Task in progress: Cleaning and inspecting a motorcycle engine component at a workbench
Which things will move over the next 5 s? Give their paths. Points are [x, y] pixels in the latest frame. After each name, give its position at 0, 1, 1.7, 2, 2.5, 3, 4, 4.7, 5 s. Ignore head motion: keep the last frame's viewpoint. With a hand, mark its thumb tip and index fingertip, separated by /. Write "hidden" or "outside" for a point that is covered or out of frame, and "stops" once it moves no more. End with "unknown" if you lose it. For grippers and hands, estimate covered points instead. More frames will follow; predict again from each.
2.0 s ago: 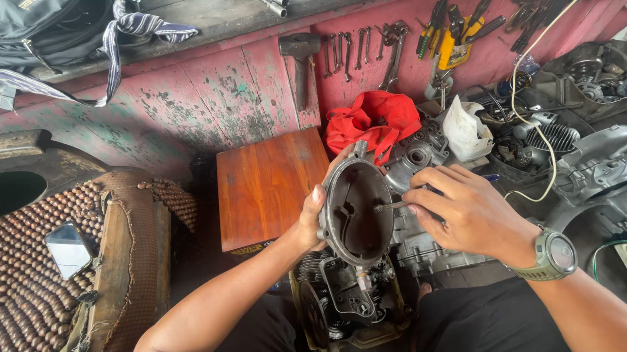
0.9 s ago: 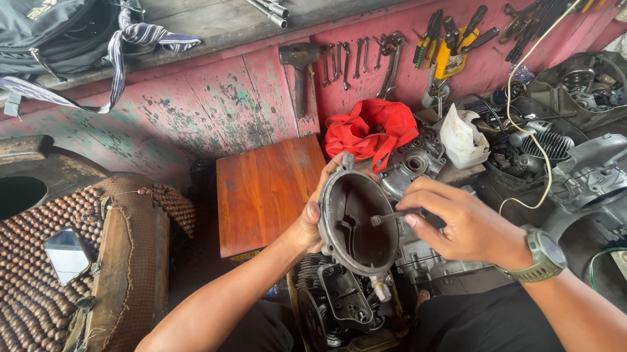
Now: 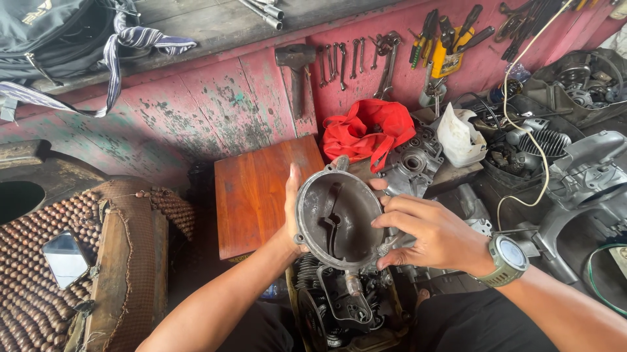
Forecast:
round gray metal engine cover: [339, 218] [349, 234] [354, 231] [357, 232] [357, 233] [359, 236] [359, 237] [367, 240] [368, 241]
small blue-handled brush: [400, 242] [397, 219] [400, 205] [400, 204] [400, 202] [400, 203] [401, 206] [392, 203] [390, 200]
left hand: [302, 165]/[348, 155] [324, 189]/[354, 156] [330, 196]/[355, 152] [330, 193]/[360, 161] [328, 191]/[355, 161] [334, 195]/[362, 160] [333, 195]/[360, 163] [346, 194]/[370, 167] [349, 195]/[371, 167]
right hand: [377, 268]/[377, 228] [403, 221]/[401, 216] [406, 207]/[408, 208] [404, 208]/[407, 208] [408, 201]/[413, 208] [406, 202]/[413, 208] [410, 203]/[418, 213] [398, 203]/[401, 209] [395, 200]/[401, 204]

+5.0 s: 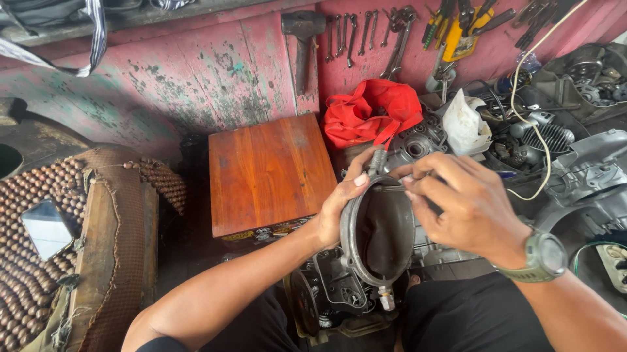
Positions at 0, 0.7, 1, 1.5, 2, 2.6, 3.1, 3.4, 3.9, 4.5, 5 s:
round gray metal engine cover: [377, 229] [380, 224] [379, 225] [379, 226] [377, 222] [377, 217] [382, 219] [379, 218] [382, 218] [374, 212] [378, 213]
left hand: [362, 179]/[385, 150] [366, 173]/[382, 145] [363, 172]/[382, 145] [361, 171]/[385, 145] [358, 172]/[380, 142] [355, 165]/[378, 140] [364, 171]/[380, 137] [363, 171]/[378, 133] [365, 172]/[379, 132] [343, 156]/[376, 138] [349, 157]/[381, 139]
right hand: [412, 187]/[417, 192] [407, 185]/[410, 191] [406, 187]/[409, 191] [415, 185]/[421, 190] [422, 184]/[422, 186] [423, 180]/[423, 182] [420, 183]/[420, 185] [415, 178]/[418, 184] [415, 177]/[421, 184] [408, 183]/[413, 186] [419, 177]/[417, 179]

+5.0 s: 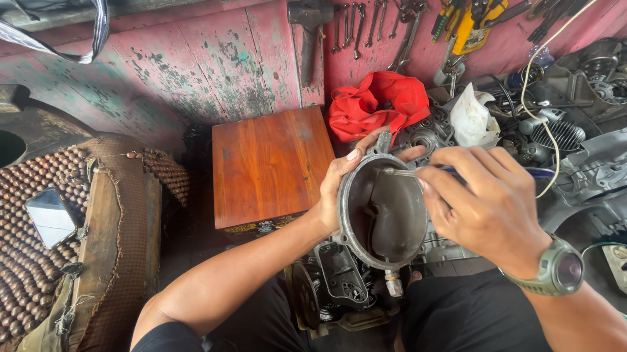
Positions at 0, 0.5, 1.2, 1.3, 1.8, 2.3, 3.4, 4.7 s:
round gray metal engine cover: [382, 210] [382, 209] [382, 208] [378, 205] [384, 206] [383, 205] [379, 203] [388, 183]
small blue-handled brush: [415, 173] [407, 179] [419, 167] [432, 164] [417, 168] [408, 177] [424, 163] [438, 153]
left hand: [354, 152]/[387, 134] [354, 152]/[387, 145] [355, 147]/[390, 140] [350, 144]/[387, 136] [354, 148]/[385, 133] [354, 146]/[385, 134] [353, 139]/[378, 127] [336, 142]/[396, 141]
right hand: [426, 174]/[423, 177] [420, 178]/[412, 183] [428, 165]/[424, 168] [437, 162]/[440, 167] [418, 167]/[413, 162] [411, 179]/[413, 175] [429, 166]/[431, 166] [424, 154]/[424, 149]

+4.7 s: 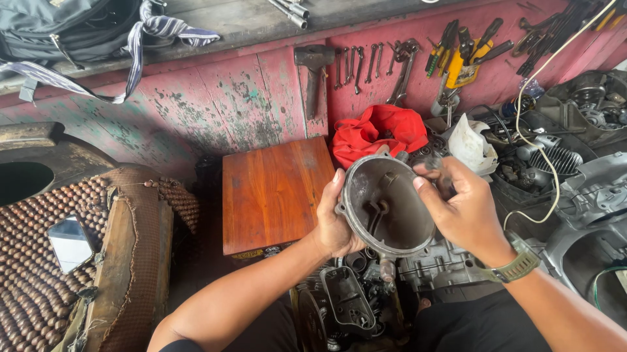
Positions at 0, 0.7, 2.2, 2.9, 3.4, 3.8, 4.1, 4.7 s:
round gray metal engine cover: [387, 205] [376, 208] [386, 220] stops
small blue-handled brush: [431, 177] [424, 195] stops
left hand: [337, 169]/[392, 167] [331, 166]/[392, 171] [356, 179]/[400, 181] [351, 180]/[395, 176] [357, 184]/[400, 175] stops
right hand: [418, 178]/[418, 173] [426, 201]/[438, 197] [426, 191]/[442, 203] stops

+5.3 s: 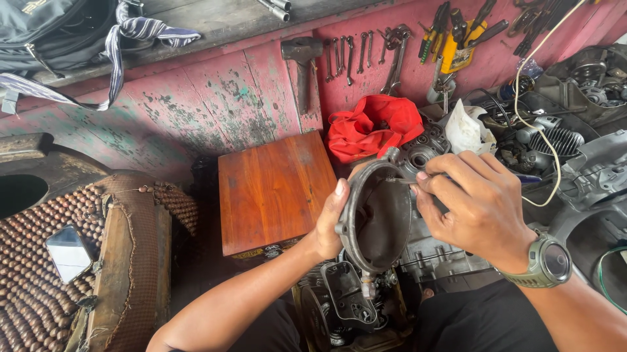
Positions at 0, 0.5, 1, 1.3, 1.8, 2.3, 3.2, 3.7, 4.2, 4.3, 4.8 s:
round gray metal engine cover: [376, 215] [371, 211] [375, 214] [367, 203] [365, 204] [369, 211] [379, 226] [378, 231] [378, 227] [378, 229] [373, 222]
small blue-handled brush: [415, 182] [419, 179] [424, 176] [433, 168] [407, 183] [432, 168] [415, 182] [410, 189] [408, 190] [406, 193] [408, 188]
left hand: [342, 182]/[388, 167] [332, 179]/[381, 157] [340, 180]/[388, 164] [324, 164]/[387, 164] [316, 164]/[376, 163] [327, 174]/[396, 170] [337, 198]/[384, 203] [335, 204]/[378, 150] [336, 194]/[377, 148] [340, 197]/[379, 151] [321, 184]/[390, 159]
right hand: [416, 179]/[434, 193] [419, 178]/[434, 190] [426, 180]/[437, 179] [436, 169]/[442, 165] [410, 184]/[416, 183] [435, 169]/[446, 173] [416, 182]/[423, 183] [409, 190]/[418, 189] [407, 190]/[417, 191] [404, 194]/[409, 191] [410, 189]/[415, 188]

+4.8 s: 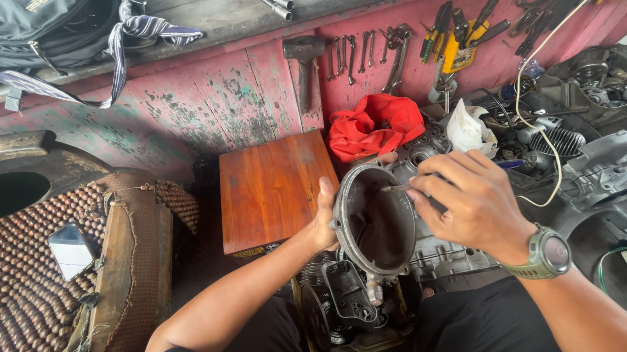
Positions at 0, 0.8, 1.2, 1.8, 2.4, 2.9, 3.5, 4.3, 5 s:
round gray metal engine cover: [374, 220] [380, 230] [378, 225] [381, 226] [380, 227] [378, 223] [379, 225] [381, 230] [380, 231]
left hand: [322, 182]/[391, 158] [353, 198]/[392, 163] [347, 191]/[388, 158] [351, 190]/[390, 161] [354, 192]/[391, 162] [351, 185]/[389, 161] [351, 185]/[390, 161] [358, 191]/[393, 161] [358, 191]/[390, 162]
right hand: [411, 187]/[416, 187] [404, 195]/[416, 198] [419, 186]/[430, 190] [408, 189]/[424, 192] [410, 191]/[422, 193] [409, 190]/[420, 193] [417, 187]/[428, 191] [419, 186]/[427, 189] [407, 194]/[413, 195]

